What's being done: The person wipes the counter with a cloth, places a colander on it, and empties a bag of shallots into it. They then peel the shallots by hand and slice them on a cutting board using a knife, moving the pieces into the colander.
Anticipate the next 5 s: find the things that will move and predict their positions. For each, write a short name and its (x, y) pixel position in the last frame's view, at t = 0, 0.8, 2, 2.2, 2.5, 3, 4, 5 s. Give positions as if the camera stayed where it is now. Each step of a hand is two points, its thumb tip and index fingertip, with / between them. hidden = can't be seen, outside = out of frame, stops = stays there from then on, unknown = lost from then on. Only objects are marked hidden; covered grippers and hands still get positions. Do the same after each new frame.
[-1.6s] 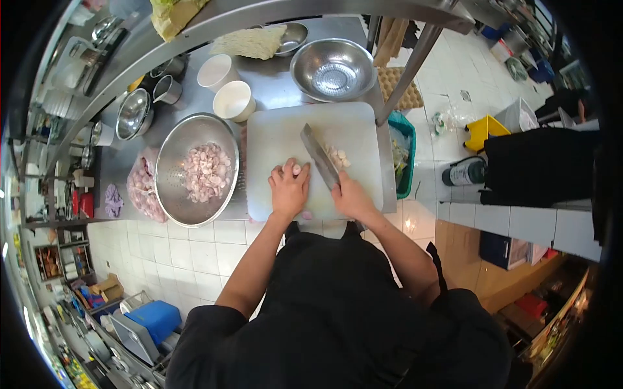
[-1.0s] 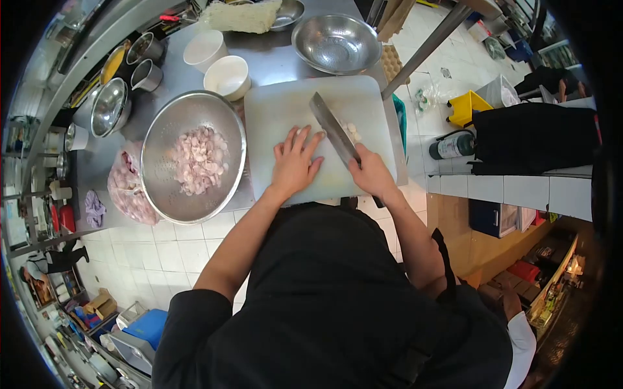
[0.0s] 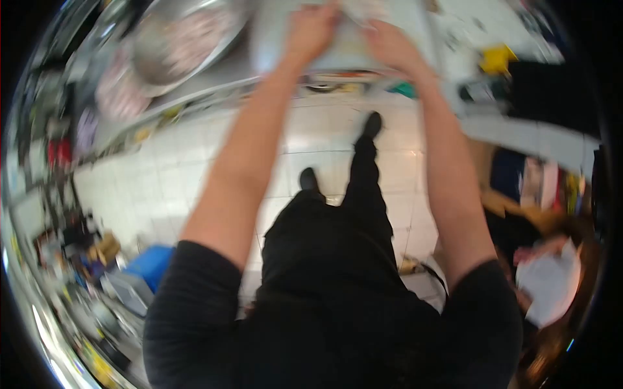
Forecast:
kitchen knife: (352, 19) (357, 9) hidden hidden hidden (372, 21) (349, 2) outside
handful of peeled shallots: hidden hidden hidden hidden hidden (310, 20) (343, 19) (348, 20)
left hand: (333, 19)/(337, 1) (325, 24)/(322, 14) (246, 231)/(242, 232) (237, 219)/(235, 220) (277, 187)/(279, 187) (324, 65)/(320, 58) (338, 22)/(343, 17) (346, 24)/(349, 18)
right hand: (361, 30)/(364, 21) (375, 32)/(380, 34) (417, 11)/(428, 15) (409, 5)/(420, 10) (435, 17)/(441, 24) (379, 36)/(383, 43) (368, 32)/(370, 23) (357, 22)/(364, 17)

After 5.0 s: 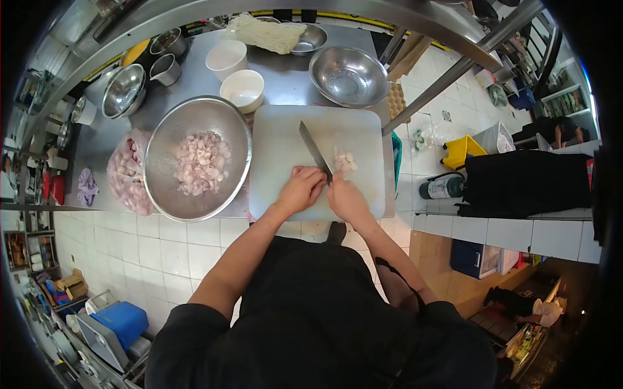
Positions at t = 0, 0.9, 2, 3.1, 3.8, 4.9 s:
handful of peeled shallots: (322, 179) hidden hidden hidden hidden (308, 180)
left hand: (320, 182)/(323, 178) (319, 184)/(322, 179) (320, 183)/(322, 178) (318, 181)/(322, 177) (315, 183)/(320, 178) (310, 186)/(311, 173)

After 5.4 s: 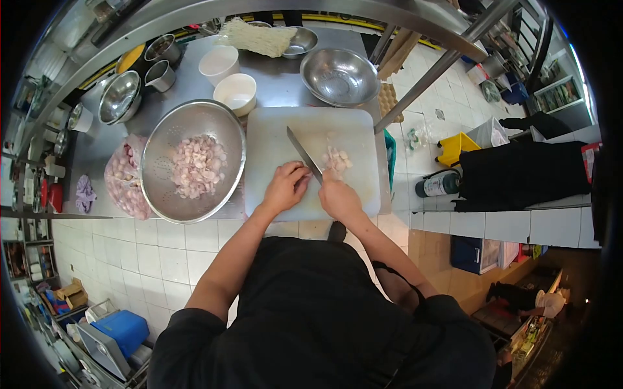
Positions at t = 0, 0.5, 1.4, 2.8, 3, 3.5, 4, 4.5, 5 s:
kitchen knife: (310, 161) (306, 147) (300, 150) (316, 173) (320, 180) (317, 181) (329, 176) (325, 180) (324, 178)
right hand: (324, 186)/(327, 178) (315, 176)/(321, 170) (312, 176)/(318, 170) (329, 196)/(335, 190) (334, 207)/(340, 201) (331, 205)/(336, 200) (342, 201)/(347, 195) (339, 205)/(344, 199) (336, 205)/(342, 200)

